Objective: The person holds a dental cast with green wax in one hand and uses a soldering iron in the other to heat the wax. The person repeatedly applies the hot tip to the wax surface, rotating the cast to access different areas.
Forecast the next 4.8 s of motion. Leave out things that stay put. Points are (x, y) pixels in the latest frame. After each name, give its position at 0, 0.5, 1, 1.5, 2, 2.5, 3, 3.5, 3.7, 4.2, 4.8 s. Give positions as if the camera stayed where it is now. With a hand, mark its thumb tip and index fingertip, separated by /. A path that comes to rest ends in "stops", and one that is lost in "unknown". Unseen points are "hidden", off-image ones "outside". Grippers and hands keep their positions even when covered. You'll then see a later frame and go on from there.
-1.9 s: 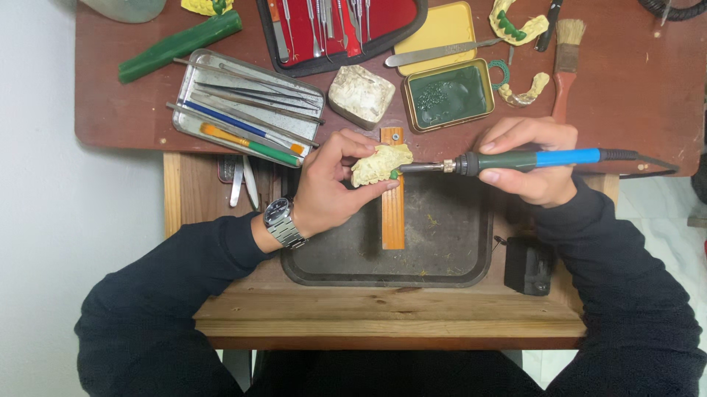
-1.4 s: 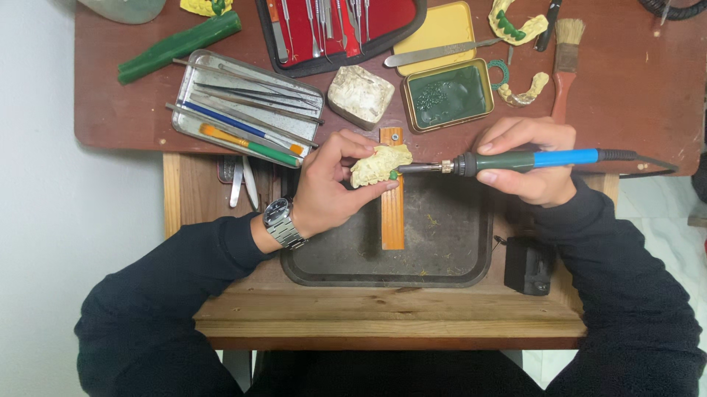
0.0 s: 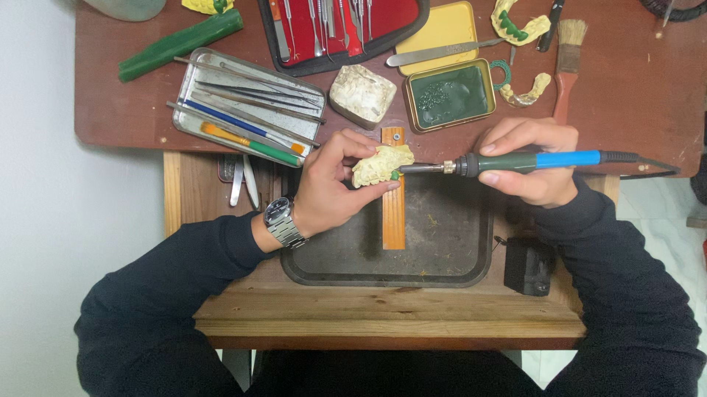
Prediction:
yellow dental cast with green wax: (382, 165) (383, 173) (384, 185) (386, 187) (374, 198) (382, 210) (373, 219) (366, 220) (365, 220) (360, 213) (365, 206)
blue and green soldering iron: (519, 162) (536, 143) (542, 137) stops
left hand: (395, 186)/(366, 157) (395, 190)/(369, 163) (395, 198)/(370, 178) (398, 205)/(381, 171) (392, 217)/(368, 198) (389, 232)/(379, 207) (388, 230)/(371, 210) (393, 238)/(367, 206) (393, 239)/(368, 205) (380, 230)/(368, 196) (363, 223)/(348, 190)
right hand: (482, 176)/(489, 154) (517, 152)/(521, 131) (525, 142)/(530, 125) stops

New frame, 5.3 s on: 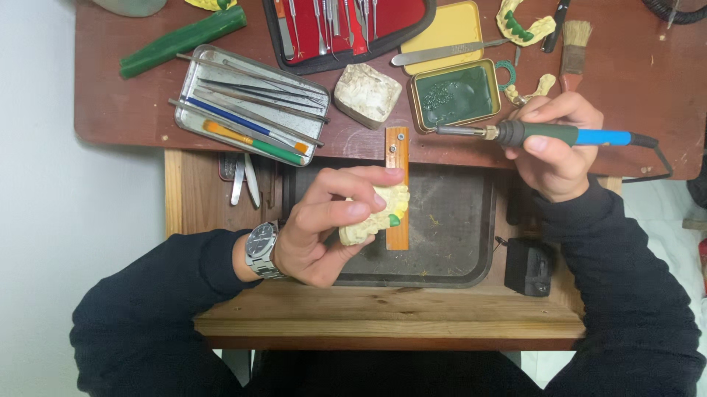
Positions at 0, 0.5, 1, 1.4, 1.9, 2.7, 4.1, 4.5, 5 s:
yellow dental cast with green wax: (376, 217) (375, 221) (370, 211) (372, 213) (378, 215) (371, 212) (358, 208) (372, 193) (386, 187)
left hand: (368, 231)/(361, 214) (378, 242)/(358, 204) (374, 233)/(348, 207) (365, 231)/(345, 199) (369, 230)/(364, 194) (383, 246)/(377, 187) (380, 225)/(372, 206) (393, 216)/(389, 180) (393, 185)/(394, 176)
right hand: (527, 139)/(534, 124) (528, 138)/(532, 123) (528, 138)/(534, 122) (527, 140)/(533, 123) (529, 141)/(534, 123) (528, 140)/(533, 122) (528, 137)/(533, 123) (528, 137)/(533, 121) (510, 117)/(520, 112)

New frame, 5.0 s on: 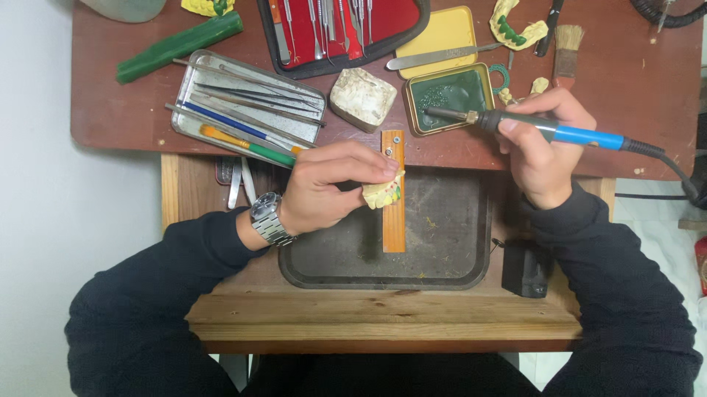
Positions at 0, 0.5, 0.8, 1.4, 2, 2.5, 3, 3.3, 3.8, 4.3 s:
blue and green soldering iron: (537, 129) (537, 125) (537, 126) (539, 124) (538, 124) (540, 125) (538, 124) (544, 132) (522, 163) (516, 166)
right hand: (504, 120)/(514, 115) (502, 116)/(514, 115) (504, 116)/(515, 115) (505, 113)/(516, 114) (505, 111)/(516, 115) (507, 114)/(520, 115) (504, 111)/(516, 116) (519, 129)/(526, 115) (505, 180)/(502, 151) (495, 185)/(493, 155)

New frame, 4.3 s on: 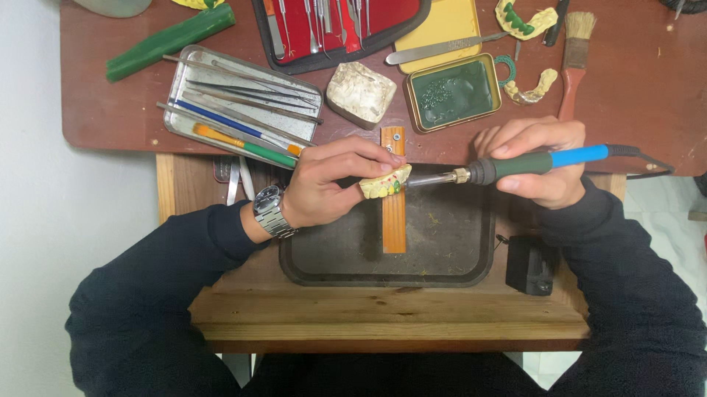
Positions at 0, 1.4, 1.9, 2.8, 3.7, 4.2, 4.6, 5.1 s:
yellow dental cast with green wax: (386, 182) (385, 182) (384, 183) (385, 183) (382, 188) (381, 193) (379, 197) (376, 211)
blue and green soldering iron: (521, 164) (519, 163) (520, 163) (519, 162) (529, 152) (541, 139) (546, 132) (545, 131)
left hand: (386, 177)/(388, 173) (386, 177)/(388, 173) (385, 175)/(387, 173) (386, 178)/(388, 174) (381, 186)/(382, 184) (374, 182)/(383, 188) (373, 195)/(384, 193) (379, 217)/(380, 222)
right hand: (499, 185)/(497, 154) (497, 185)/(496, 153) (498, 185)/(497, 153) (496, 183)/(498, 153) (514, 163)/(512, 139) (524, 145)/(530, 125) (525, 137)/(535, 118) (523, 132)/(531, 118)

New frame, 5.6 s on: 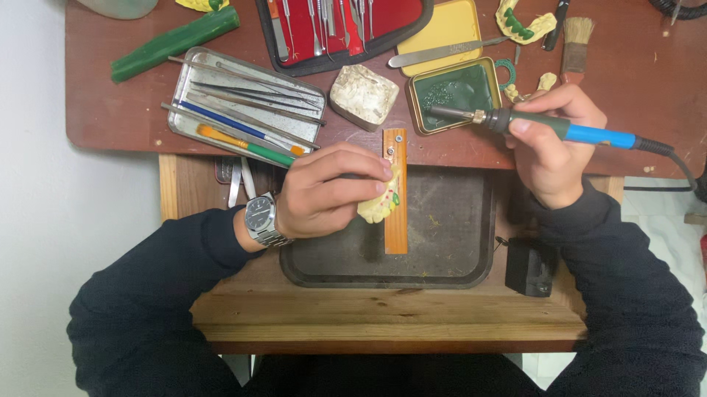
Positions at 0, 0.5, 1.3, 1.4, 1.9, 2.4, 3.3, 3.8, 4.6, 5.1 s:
yellow dental cast with green wax: (381, 195) (386, 182) stops
blue and green soldering iron: (542, 127) (541, 125) (543, 125) (542, 125) (543, 124) (541, 148) (519, 162) stops
left hand: (371, 184)/(381, 190) (389, 188)/(387, 175) (377, 176)/(384, 177) (377, 176)/(381, 178) (363, 181)/(376, 177) (383, 185)/(374, 182) (387, 191)/(372, 186) stops
right hand: (514, 120)/(524, 112) (510, 116)/(522, 113) (509, 114)/(522, 112) (509, 115)/(523, 111) (510, 113)/(523, 111) (518, 156)/(518, 134) (497, 176)/(496, 153) stops

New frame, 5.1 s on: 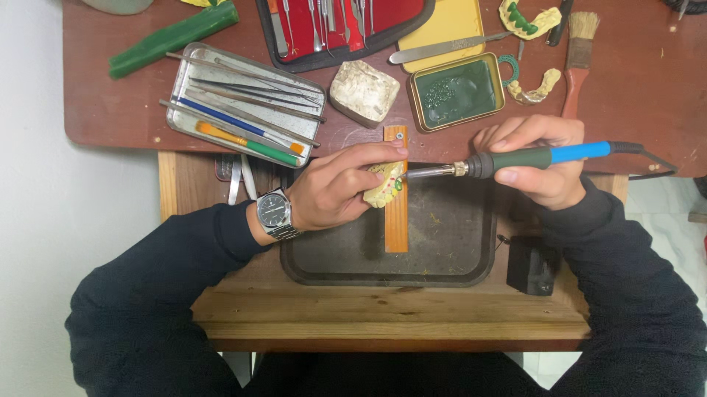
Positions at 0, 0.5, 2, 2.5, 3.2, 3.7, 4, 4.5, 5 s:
yellow dental cast with green wax: (386, 185) (385, 186) (378, 208) (377, 211) (374, 222) (372, 222) (371, 221) (371, 219) (381, 182)
blue and green soldering iron: (521, 160) (522, 161) (536, 150) (536, 148) (536, 146) (537, 146) (537, 146) (536, 146) (551, 124)
left hand: (388, 189)/(371, 185) (387, 188)/(371, 186) (383, 210)/(374, 215) (370, 208)/(379, 223) (356, 212)/(368, 217) (360, 213)/(366, 213) (357, 213)/(368, 215) (361, 213)/(370, 215) (383, 186)/(383, 168)
right hand: (498, 174)/(498, 150) (498, 175)/(498, 151) (523, 162)/(518, 139) (521, 160)/(518, 137) (519, 157)/(517, 135) (518, 157)/(517, 134) (518, 158)/(516, 135) (517, 157)/(517, 134) (519, 117)/(530, 109)

